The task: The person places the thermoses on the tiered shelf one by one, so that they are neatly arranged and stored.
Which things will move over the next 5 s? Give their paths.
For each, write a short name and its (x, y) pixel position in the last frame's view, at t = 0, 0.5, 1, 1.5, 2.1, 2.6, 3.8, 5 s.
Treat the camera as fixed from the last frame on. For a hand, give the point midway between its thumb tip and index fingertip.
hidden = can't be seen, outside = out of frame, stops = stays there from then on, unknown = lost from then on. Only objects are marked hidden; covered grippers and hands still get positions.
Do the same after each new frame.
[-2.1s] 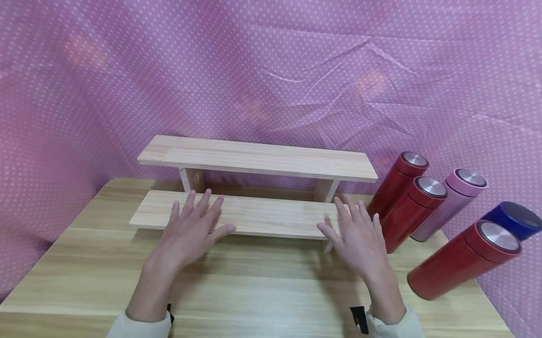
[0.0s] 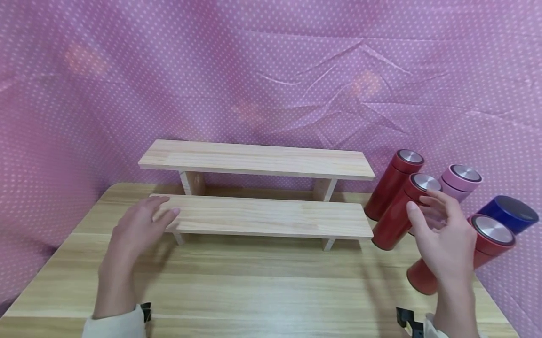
left hand: (171, 202) (160, 209) (159, 212) (148, 210) (142, 209) (141, 213) stops
right hand: (413, 197) (447, 198) (482, 200) (510, 206) (503, 213) (489, 222) (452, 247) (446, 261)

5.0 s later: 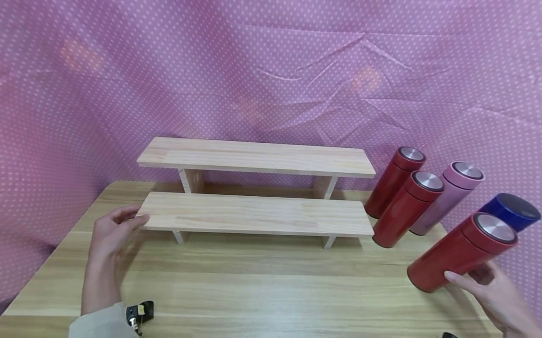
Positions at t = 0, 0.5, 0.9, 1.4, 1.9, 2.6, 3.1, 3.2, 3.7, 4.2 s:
red thermos with silver top: (462, 253) (459, 247) (469, 234) (469, 219) (461, 210) (433, 203) (410, 194) (402, 193) (366, 185) (345, 179)
right hand: (445, 259) (444, 253) (452, 243) (452, 229) (441, 220) (414, 213) (392, 204) (385, 202) (353, 193) (334, 186)

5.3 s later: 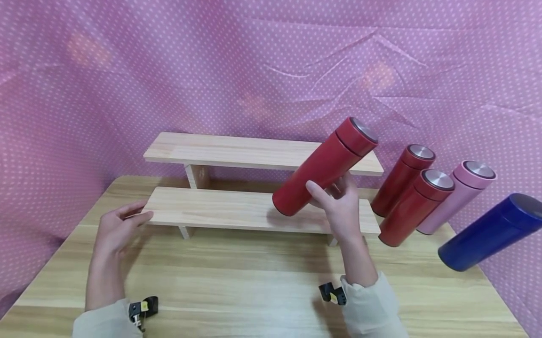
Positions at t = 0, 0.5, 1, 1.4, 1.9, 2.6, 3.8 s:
red thermos with silver top: (325, 167) (315, 160) (311, 151) (310, 141) (303, 130) (289, 114) (250, 101)
right hand: (313, 172) (304, 166) (300, 157) (298, 149) (291, 137) (278, 121) (245, 108)

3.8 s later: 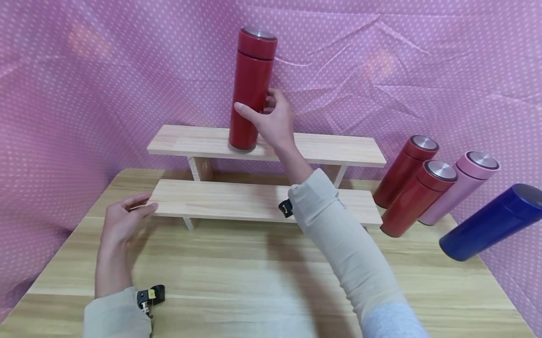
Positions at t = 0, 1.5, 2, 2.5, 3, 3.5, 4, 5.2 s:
red thermos with silver top: (251, 90) (240, 94) stops
right hand: (246, 97) (240, 106) (243, 116) (267, 118) (292, 124) (308, 128) (332, 129) (402, 140)

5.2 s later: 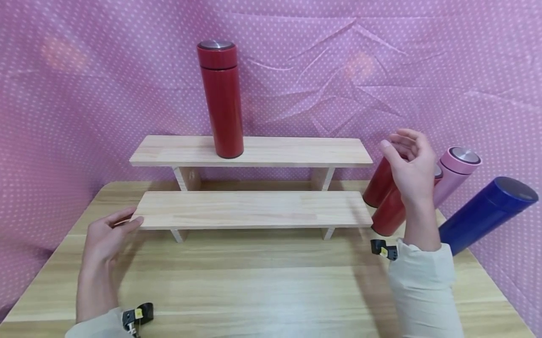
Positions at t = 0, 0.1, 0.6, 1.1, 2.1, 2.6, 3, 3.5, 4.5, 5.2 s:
right hand: (383, 137) (384, 137) (401, 134) (422, 137) (436, 160) (423, 172) (419, 183) (408, 196) (391, 209) (391, 208)

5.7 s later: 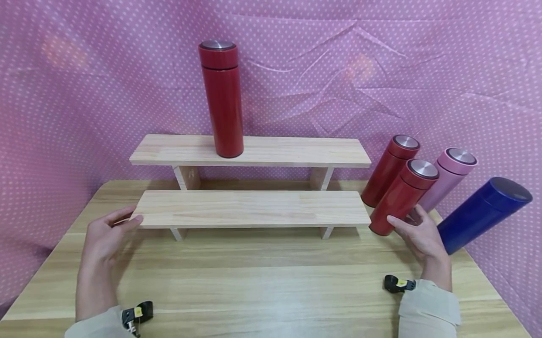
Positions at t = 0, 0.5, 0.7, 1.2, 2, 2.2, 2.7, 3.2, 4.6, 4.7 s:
red thermos with silver top: (404, 196) (417, 191) (424, 187) (425, 181) (411, 172) (408, 169) (396, 165) (388, 158) (361, 133) (359, 130)
right hand: (389, 208) (396, 203) (402, 200) (403, 192) (387, 180) (385, 178) (373, 175) (365, 168) (336, 147) (335, 145)

